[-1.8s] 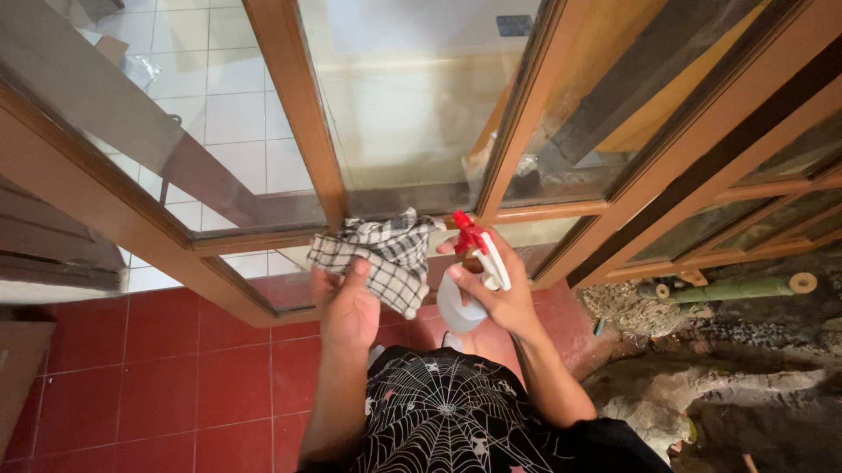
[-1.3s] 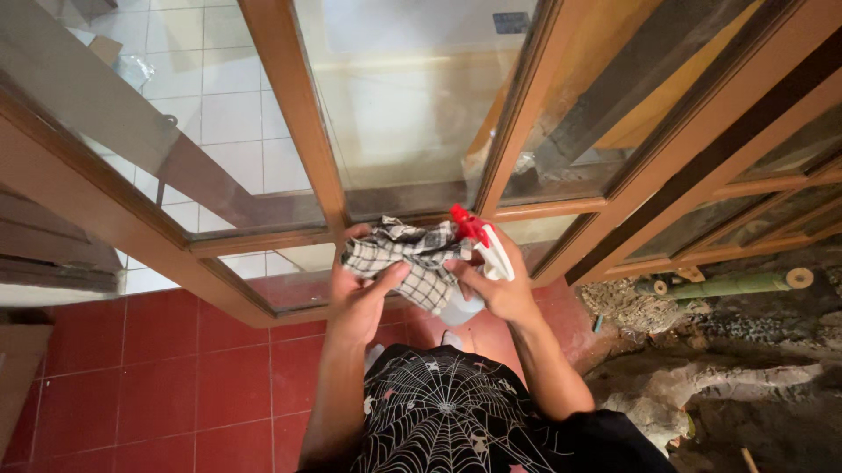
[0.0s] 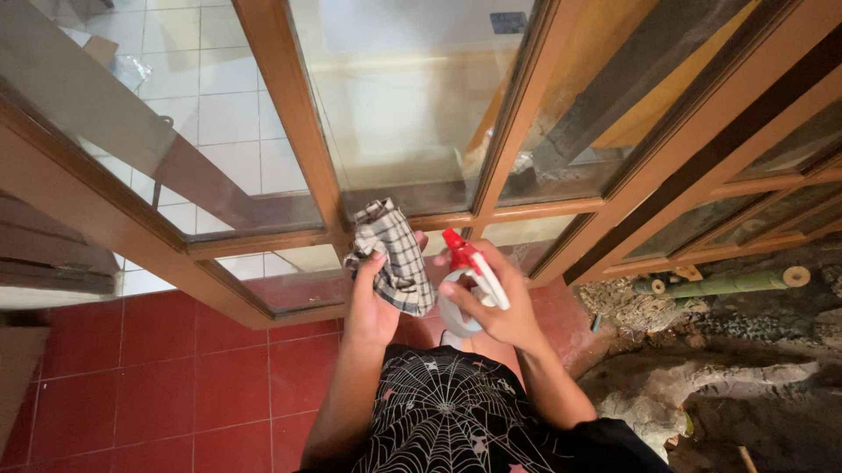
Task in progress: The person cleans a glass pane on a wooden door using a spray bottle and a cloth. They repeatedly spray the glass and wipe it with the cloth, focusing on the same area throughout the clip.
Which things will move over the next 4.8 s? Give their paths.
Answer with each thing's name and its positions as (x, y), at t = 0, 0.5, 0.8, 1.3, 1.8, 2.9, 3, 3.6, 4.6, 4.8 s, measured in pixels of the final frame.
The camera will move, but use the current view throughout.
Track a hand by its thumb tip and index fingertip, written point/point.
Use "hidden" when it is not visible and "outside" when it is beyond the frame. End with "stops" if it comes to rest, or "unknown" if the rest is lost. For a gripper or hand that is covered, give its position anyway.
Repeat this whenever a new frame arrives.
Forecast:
black and white checkered cloth: (393, 255) (413, 243) (421, 250) (420, 243) (392, 262) (368, 185) (371, 141) (366, 188) (401, 93) (461, 61)
white spray bottle with red nozzle: (466, 284) (468, 270) (470, 277) (465, 275) (454, 287) (467, 289) (469, 284) (470, 254) (510, 233) (516, 227)
left hand: (380, 254)/(400, 226) (411, 279)/(394, 240) (408, 288)/(388, 228) (422, 282)/(414, 250) (367, 251)/(382, 237) (373, 208)/(339, 177) (364, 175)/(337, 133) (366, 208)/(351, 182) (386, 127)/(383, 80) (437, 94)/(448, 46)
right hand: (445, 291)/(449, 254) (433, 275)/(452, 236) (449, 264)/(459, 239) (438, 273)/(451, 244) (437, 290)/(439, 262) (468, 271)/(450, 264) (467, 264)/(450, 260) (471, 229)/(453, 216) (510, 216)/(503, 197) (524, 212)/(516, 191)

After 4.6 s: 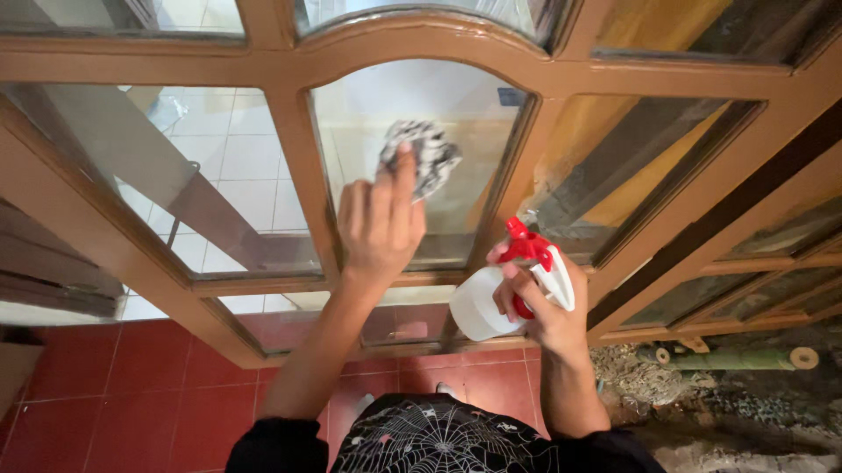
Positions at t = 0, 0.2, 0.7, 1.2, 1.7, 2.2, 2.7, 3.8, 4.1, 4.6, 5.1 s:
black and white checkered cloth: (418, 158) (472, 137) (439, 95) (389, 203) (419, 108) (446, 223) (484, 133) (441, 185) (466, 100) (379, 131) (386, 120)
white spray bottle with red nozzle: (510, 286) (516, 282) (513, 284) (503, 296) (512, 294) (522, 288) (529, 288) (522, 284) (507, 268) (495, 267) (495, 273)
left hand: (403, 184)/(403, 147) (450, 161)/(461, 125) (411, 115)/(428, 76) (382, 226)/(378, 195) (403, 140)/(406, 99) (433, 239)/(438, 213) (467, 163)/(475, 123) (420, 205)/(433, 176) (441, 129)/(458, 80) (365, 163)/(366, 121) (377, 153)/(374, 111)
right hand: (511, 271)/(505, 252) (523, 268)/(517, 248) (521, 271)/(513, 248) (509, 280)/(503, 262) (519, 276)/(512, 258) (532, 268)/(526, 247) (543, 270)/(534, 249) (536, 265)/(529, 246) (510, 245)/(503, 226) (500, 243)/(492, 225) (502, 248)/(493, 230)

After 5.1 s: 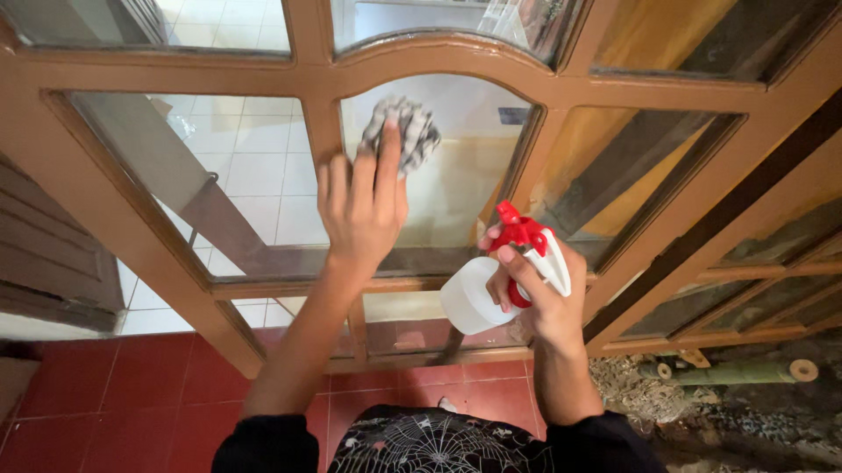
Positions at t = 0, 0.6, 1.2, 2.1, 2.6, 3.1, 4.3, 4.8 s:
black and white checkered cloth: (400, 134) (410, 162) (494, 116) (472, 116) (387, 189) (399, 207) (386, 120) (414, 236)
white spray bottle with red nozzle: (499, 276) (502, 285) (505, 286) (522, 283) (509, 288) (504, 292) stops
left hand: (391, 164)/(390, 125) (399, 189)/(398, 151) (468, 140)/(485, 96) (454, 140)/(467, 101) (379, 212)/(375, 181) (389, 224)/(387, 196) (375, 142)/(371, 104) (398, 244)/(408, 227)
right hand: (506, 252)/(497, 236) (506, 264)/(498, 247) (514, 264)/(505, 247) (539, 257)/(530, 239) (524, 262)/(516, 245) (517, 269)/(510, 251) (516, 277)/(509, 259) (519, 275)/(512, 258)

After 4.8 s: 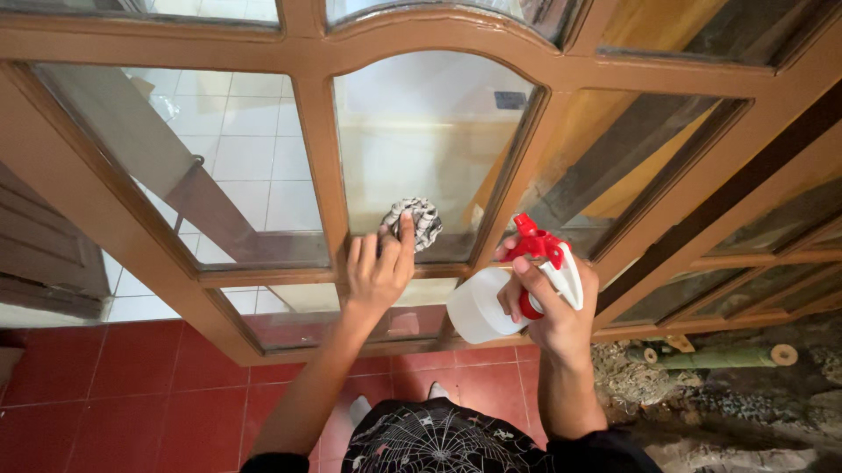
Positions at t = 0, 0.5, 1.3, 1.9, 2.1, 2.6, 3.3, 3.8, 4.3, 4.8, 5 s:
black and white checkered cloth: (412, 223) (428, 91) (438, 192) (504, 137) (481, 195) (448, 246) (397, 152) (398, 231) (404, 127) (387, 222) (380, 162)
white spray bottle with red nozzle: (509, 286) (512, 287) (520, 289) (541, 287) (541, 287) (522, 288) (468, 283) (469, 282) (475, 283) (467, 290) (464, 291)
left hand: (395, 231)/(406, 214) (411, 125)/(418, 78) (420, 208)/(433, 181) (481, 161)/(496, 124) (463, 212)/(476, 185) (434, 262)/(442, 237) (389, 182)/(386, 143) (392, 252)/(391, 222) (399, 164)/(393, 119) (378, 240)/(377, 214) (371, 189)/(368, 152)
right hand: (522, 265)/(514, 246) (526, 265)/(517, 247) (537, 267)/(528, 248) (559, 266)/(548, 245) (559, 264)/(548, 242) (537, 267)/(530, 247) (464, 254)/(456, 240) (465, 255)/(457, 243) (471, 254)/(463, 242) (465, 261)/(456, 249) (461, 262)/(451, 249)

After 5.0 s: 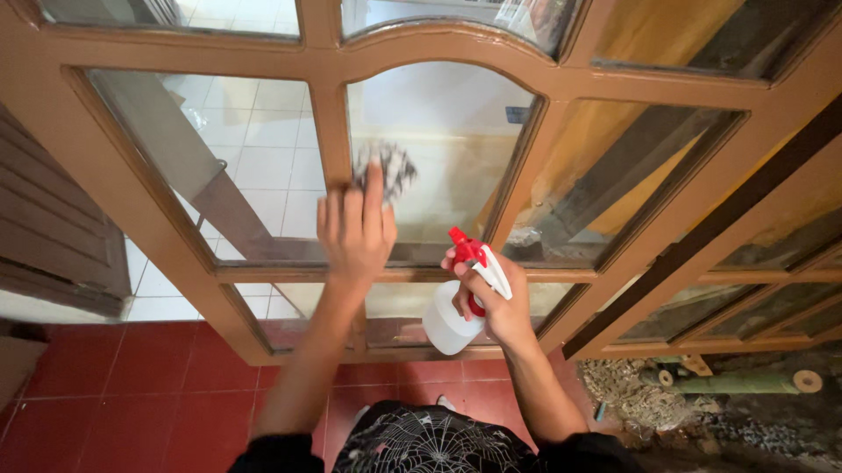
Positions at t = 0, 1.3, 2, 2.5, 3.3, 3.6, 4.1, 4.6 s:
black and white checkered cloth: (384, 172) (492, 114) (403, 221) (493, 161) (448, 263) (408, 263) (383, 216) (387, 127)
white spray bottle with red nozzle: (464, 297) (488, 285) (491, 293) (508, 299) (500, 301) (490, 300) (477, 298) (476, 293)
left hand: (376, 198)/(373, 163) (470, 138)/(484, 97) (398, 239)/(394, 213) (483, 185)/(488, 151) (436, 281)/(444, 257) (399, 280)/(401, 257) (374, 235)/(373, 206) (378, 156)/(374, 117)
right hand: (461, 268)/(453, 257) (492, 257)/(485, 241) (499, 266)/(492, 249) (516, 273)/(510, 255) (508, 275)/(502, 260) (497, 275)/(491, 261) (483, 275)/(477, 257) (479, 266)/(473, 250)

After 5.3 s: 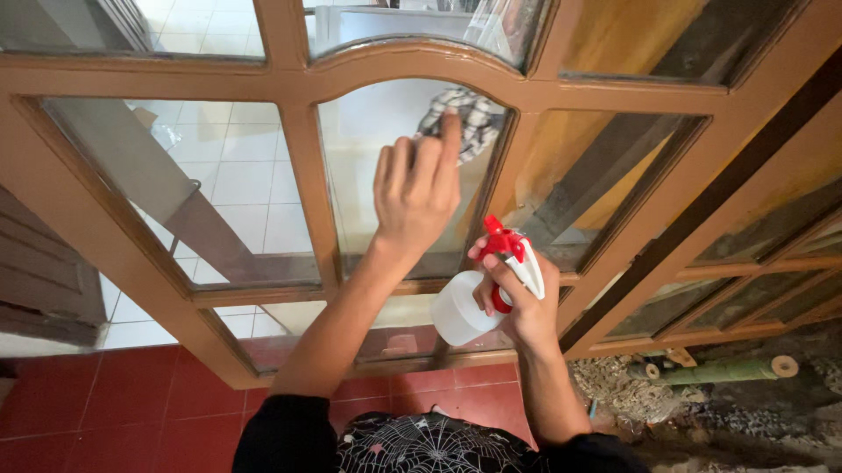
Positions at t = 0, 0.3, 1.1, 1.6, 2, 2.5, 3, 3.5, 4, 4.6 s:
black and white checkered cloth: (462, 124) (467, 119) (364, 169) (391, 196) (409, 220) (451, 137) (464, 179) (459, 231) (432, 274) (373, 272)
white spray bottle with red nozzle: (483, 288) (482, 289) (462, 305) (469, 308) (478, 305) (486, 307) (500, 309) (499, 306) (482, 315) (471, 310)
left hand: (439, 148)/(450, 110) (440, 146)/(453, 106) (357, 194)/(351, 161) (390, 220)/(382, 188) (401, 239)/(401, 211) (436, 168)/(442, 127) (448, 198)/(458, 167) (447, 242)/(458, 219) (420, 294)/(427, 269) (366, 290)/(366, 265)
right hand: (489, 260)/(482, 246) (489, 262)/(482, 246) (463, 278)/(456, 265) (471, 285)/(464, 268) (480, 281)/(475, 265) (490, 283)/(484, 267) (507, 286)/(499, 269) (508, 283)/(500, 267) (488, 288)/(482, 275) (477, 286)/(472, 272)

